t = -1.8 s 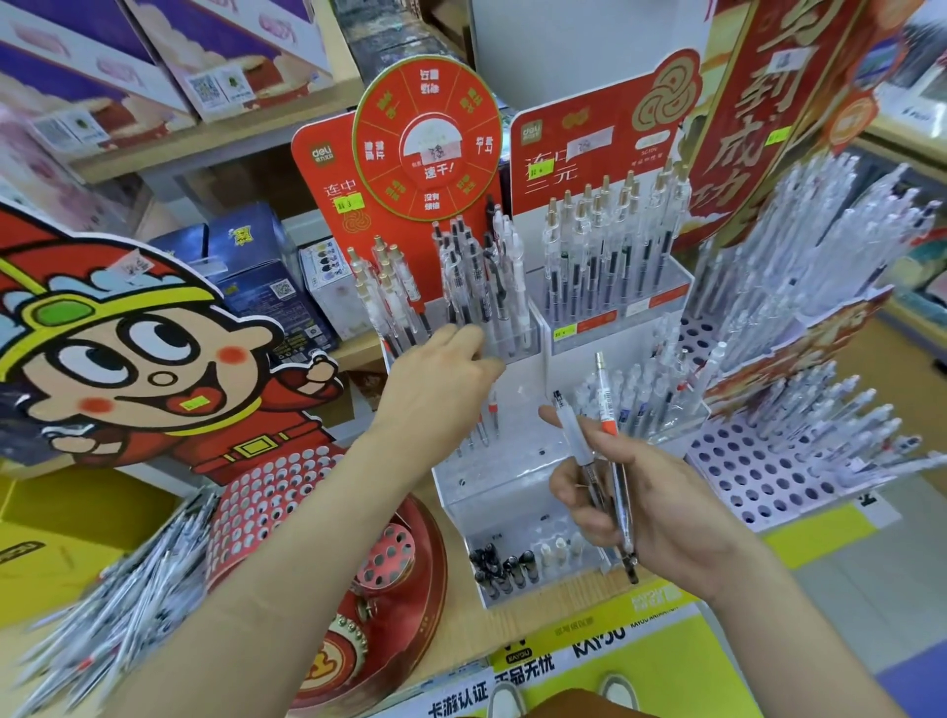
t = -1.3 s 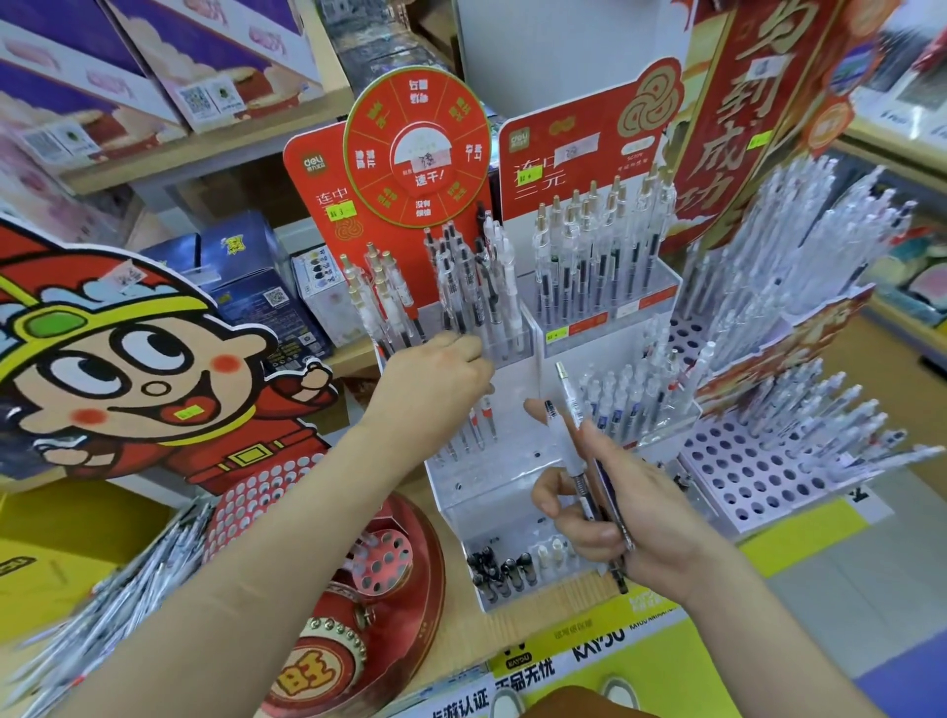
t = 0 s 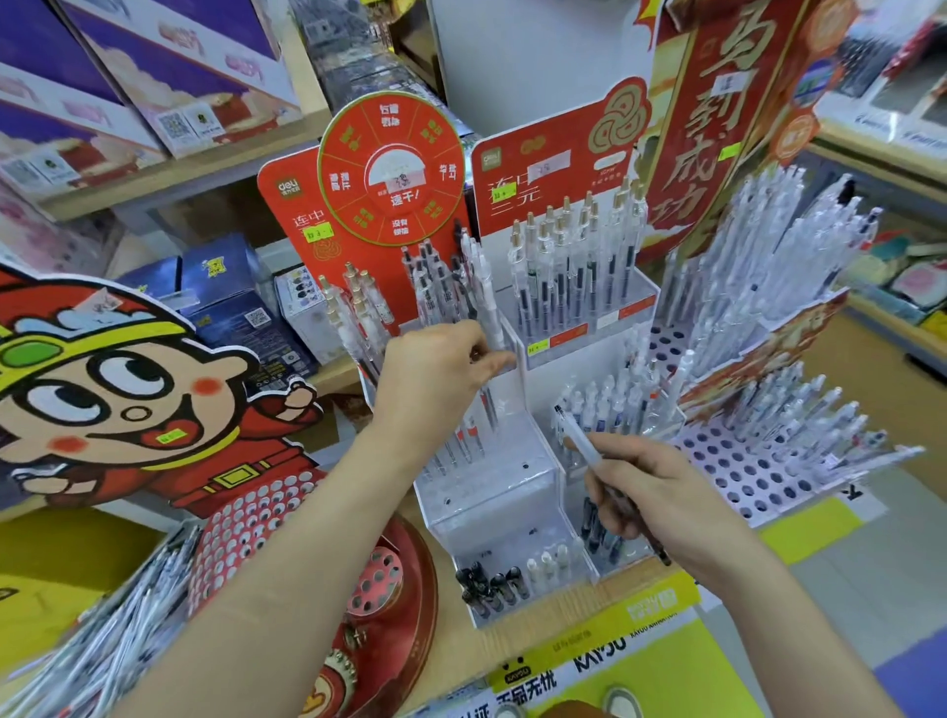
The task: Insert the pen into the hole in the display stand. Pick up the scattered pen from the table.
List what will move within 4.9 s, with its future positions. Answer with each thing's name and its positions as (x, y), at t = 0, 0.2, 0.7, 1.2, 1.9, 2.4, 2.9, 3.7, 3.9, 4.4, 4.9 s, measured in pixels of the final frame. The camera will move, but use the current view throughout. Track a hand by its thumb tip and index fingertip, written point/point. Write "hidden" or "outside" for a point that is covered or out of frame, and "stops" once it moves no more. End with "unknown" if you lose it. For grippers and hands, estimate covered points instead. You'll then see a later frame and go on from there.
white pen with red label: (487, 392) (486, 402) (488, 419) (491, 422) (491, 418) (490, 416) (490, 416) (490, 416) (490, 416) hidden hidden
clear pen with grey grip: (607, 477) (599, 469) (600, 471) (585, 445) (531, 474) (382, 515) (356, 545) (354, 543) (343, 555) stops
left hand: (517, 348)/(476, 362) (517, 367)/(477, 378) (504, 385)/(506, 359) (491, 393)/(471, 396) (468, 396)/(492, 410) (289, 561)/(292, 553) (313, 541)/(324, 534) (336, 527)/(342, 518) (217, 551)/(228, 536) outside outside/(163, 667)
right hand: (595, 463)/(563, 447) (591, 455)/(568, 422) (600, 469)/(570, 437) (606, 487)/(563, 451) (575, 494)/(568, 481) (382, 489)/(373, 485) (364, 531)/(336, 529) (359, 547)/(352, 522) (332, 535)/(320, 504) (102, 710)/(77, 714) outside/(173, 647)

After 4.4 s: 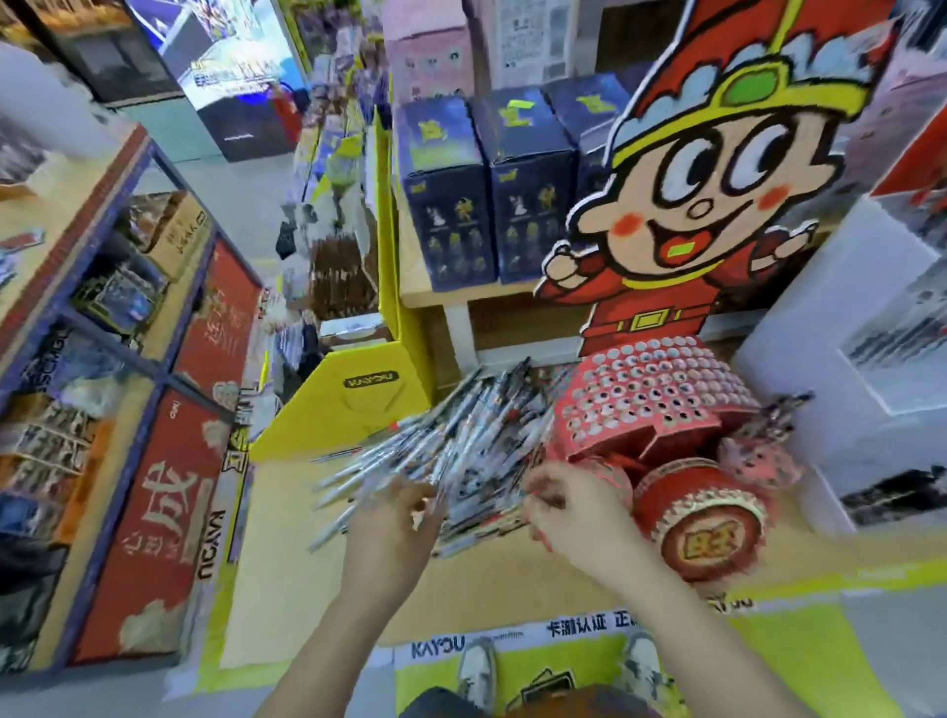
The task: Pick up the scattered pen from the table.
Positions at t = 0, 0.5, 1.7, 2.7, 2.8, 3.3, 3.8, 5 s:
bunch of pens: (485, 521) (485, 521) (415, 541) (518, 593) (521, 598) (484, 580) (481, 556) (517, 524)
clear pen with grey grip: hidden hidden hidden hidden hidden hidden (449, 521) (419, 468)
left hand: (439, 511)/(436, 498) (471, 528)/(479, 487) (394, 571)/(379, 558) (494, 531)/(487, 491) (480, 532)/(486, 498) (462, 558)/(450, 541) (458, 537)/(457, 515) (461, 477)/(471, 477)
right hand: (527, 499)/(518, 495) (514, 541)/(504, 471) (495, 534)/(460, 501) (508, 558)/(507, 563) (509, 559)/(509, 562) (461, 531)/(470, 556) (460, 514)/(464, 520) (481, 485)/(487, 501)

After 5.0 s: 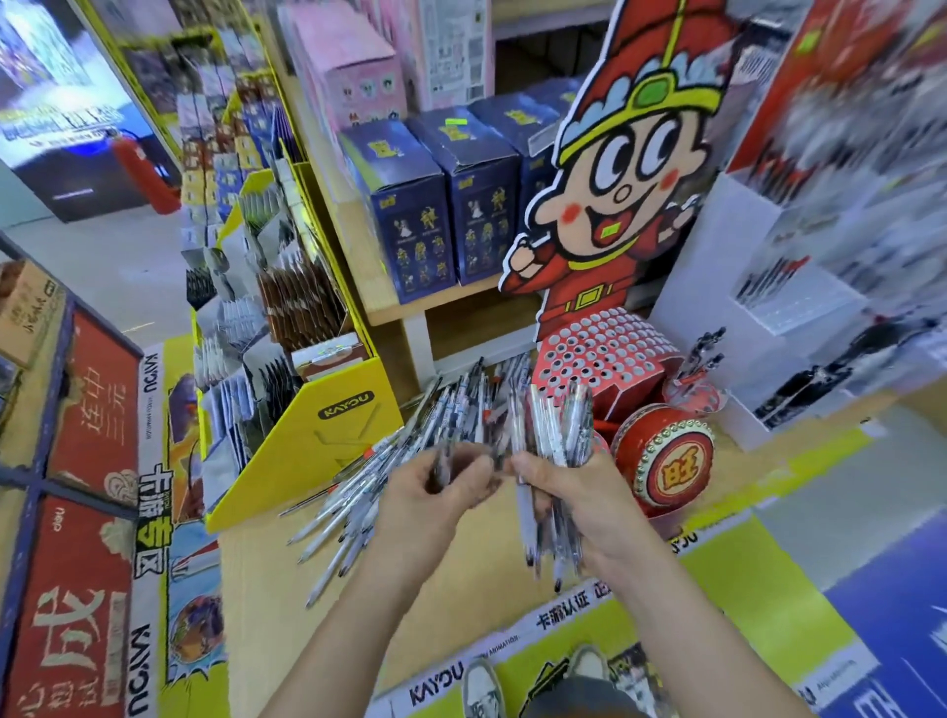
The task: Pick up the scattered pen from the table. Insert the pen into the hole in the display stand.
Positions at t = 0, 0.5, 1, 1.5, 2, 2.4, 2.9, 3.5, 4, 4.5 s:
bunch of pens: (559, 477) (797, 444) outside outside outside outside (863, 299) (860, 311) (862, 315) (879, 318)
clear pen with grey grip: (522, 481) (724, 395) (915, 288) (893, 279) (946, 188) outside (772, 303) (770, 327) (764, 338) (735, 357)
clear pen with grey grip: (444, 462) (646, 315) (778, 254) (798, 256) (850, 145) (872, 178) (715, 262) (739, 299) (737, 312) (721, 326)
left hand: (487, 458)/(494, 457) (701, 299)/(717, 318) (819, 247)/(831, 244) (849, 239)/(847, 241) (897, 141)/(896, 145) (914, 172)/(910, 186) (736, 265)/(744, 265) (759, 302)/(772, 296) (754, 316)/(769, 311) (744, 331)/(716, 318)
right hand: (510, 458)/(514, 474) (728, 432)/(733, 424) outside/(931, 342) (927, 298)/(919, 320) outside/(946, 292) (926, 258)/(880, 269) (825, 295)/(816, 296) (817, 306)/(819, 302) (821, 308)/(817, 308) (833, 310)/(838, 307)

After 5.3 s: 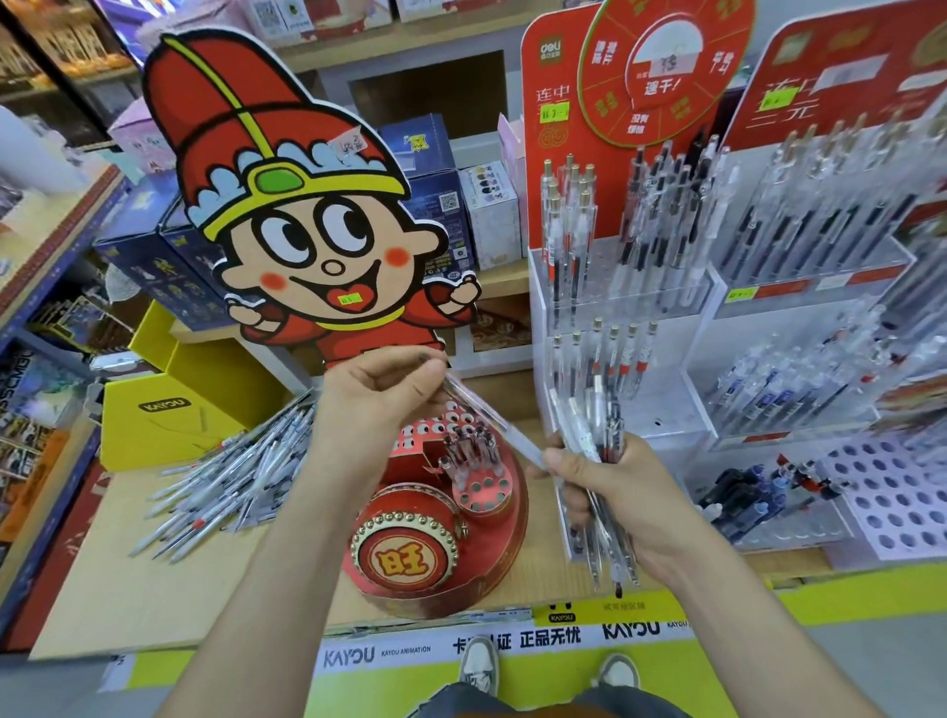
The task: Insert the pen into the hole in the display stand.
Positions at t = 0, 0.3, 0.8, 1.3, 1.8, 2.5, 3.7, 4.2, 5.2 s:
bunch of pens: (598, 481) (618, 466) (605, 474) (600, 481) (598, 486) (571, 513) (606, 486) (578, 488) (798, 343)
clear pen with grey grip: (494, 419) (466, 441) (467, 454) (472, 459) (476, 462) hidden (470, 458) stops
white pen with red label: hidden hidden hidden hidden hidden (550, 451) (483, 457) (486, 448) (552, 397)
left hand: (439, 368)/(445, 357) (455, 412)/(453, 402) (469, 432)/(471, 427) (472, 438)/(468, 432) (474, 464)/(482, 453) (547, 392)/(539, 402) (487, 419)/(487, 414) (458, 371)/(461, 371) (514, 322)/(558, 308)
right hand: (541, 457)/(546, 455) (565, 439)/(573, 438) (562, 447)/(559, 436) (551, 448)/(546, 441) (554, 440)/(550, 445) (513, 470)/(521, 482) (562, 449)/(547, 431) (536, 458)/(525, 452) (728, 326)/(730, 334)

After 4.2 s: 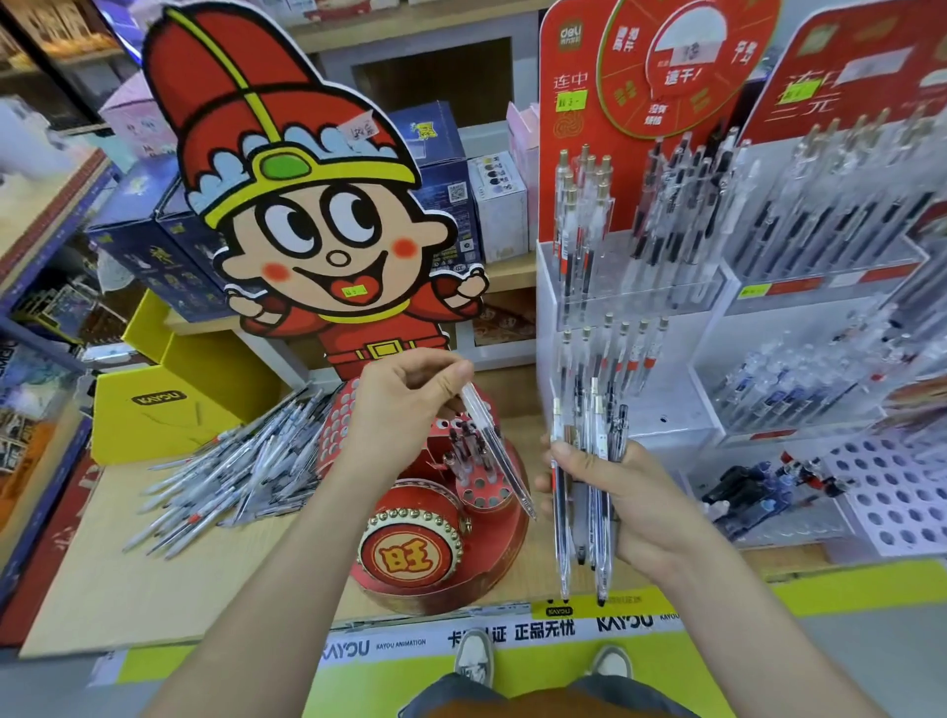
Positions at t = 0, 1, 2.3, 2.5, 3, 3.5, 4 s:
bunch of pens: (590, 486) (816, 340) (768, 379) (801, 391) (945, 423) (936, 464) (827, 486)
white pen with red label: (496, 444) (562, 394) (663, 337) (712, 326) (675, 352) (670, 357) hidden
white pen with red label: hidden hidden hidden hidden (849, 383) (830, 423) (734, 431)
left hand: (467, 365)/(470, 366) (526, 316)/(572, 302) (698, 298)/(683, 285) (745, 267)/(752, 273) (687, 320)/(672, 325) (666, 328)/(683, 323) (750, 353)/(763, 345)
right hand: (548, 455)/(536, 449) (743, 322)/(745, 331) (692, 365)/(704, 355) (719, 373)/(741, 372) (858, 387)/(854, 388) (842, 432)/(848, 412) (754, 442)/(737, 440)

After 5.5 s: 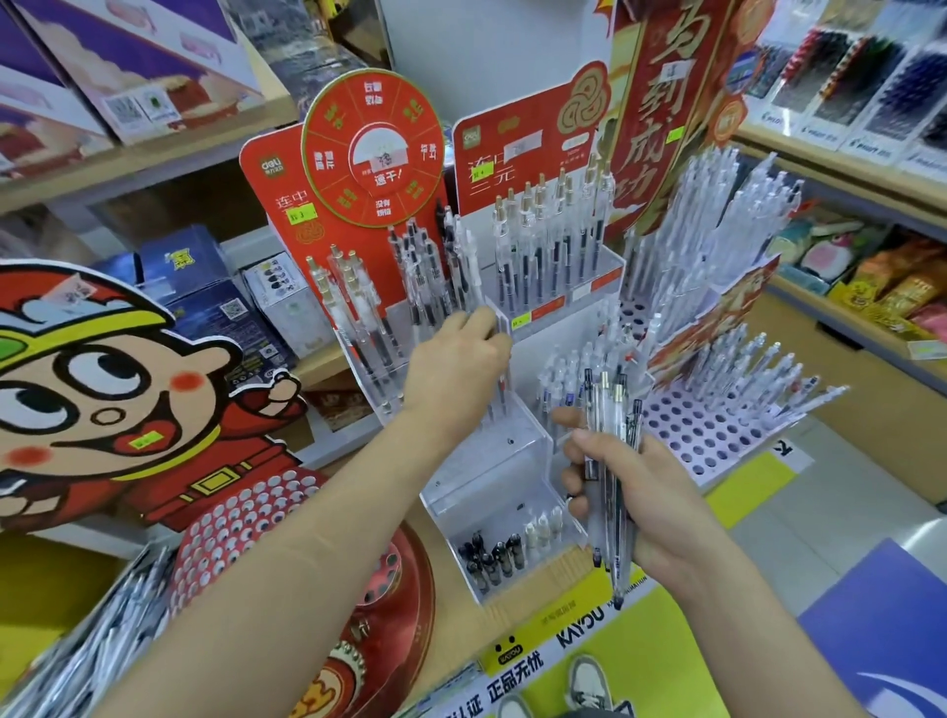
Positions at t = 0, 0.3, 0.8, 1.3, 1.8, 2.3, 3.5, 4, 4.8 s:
bunch of pens: (610, 474) (604, 480) (582, 485) (534, 506) (474, 541) (478, 540) (454, 556) (480, 529) (460, 539)
clear pen with grey grip: hidden (584, 468) (552, 468) (380, 459) (326, 559) (344, 564) hidden (329, 563) (329, 563)
white and clear pen: hidden hidden hidden hidden hidden hidden (430, 540) (282, 526) (324, 565)
left hand: (473, 381)/(478, 371) (474, 372)/(492, 353) (507, 368)/(524, 370) (328, 395)/(328, 389) (345, 514)/(337, 509) (373, 524)/(367, 514) (362, 474)/(378, 468) (232, 478)/(224, 461) (324, 551)/(319, 536)
right hand: (565, 433)/(544, 416) (566, 434)/(531, 417) (537, 432)/(513, 452) (481, 445)/(465, 473) (429, 490)/(410, 502) (434, 492)/(412, 504) (400, 504)/(393, 538) (436, 491)/(406, 503) (416, 486)/(416, 528)

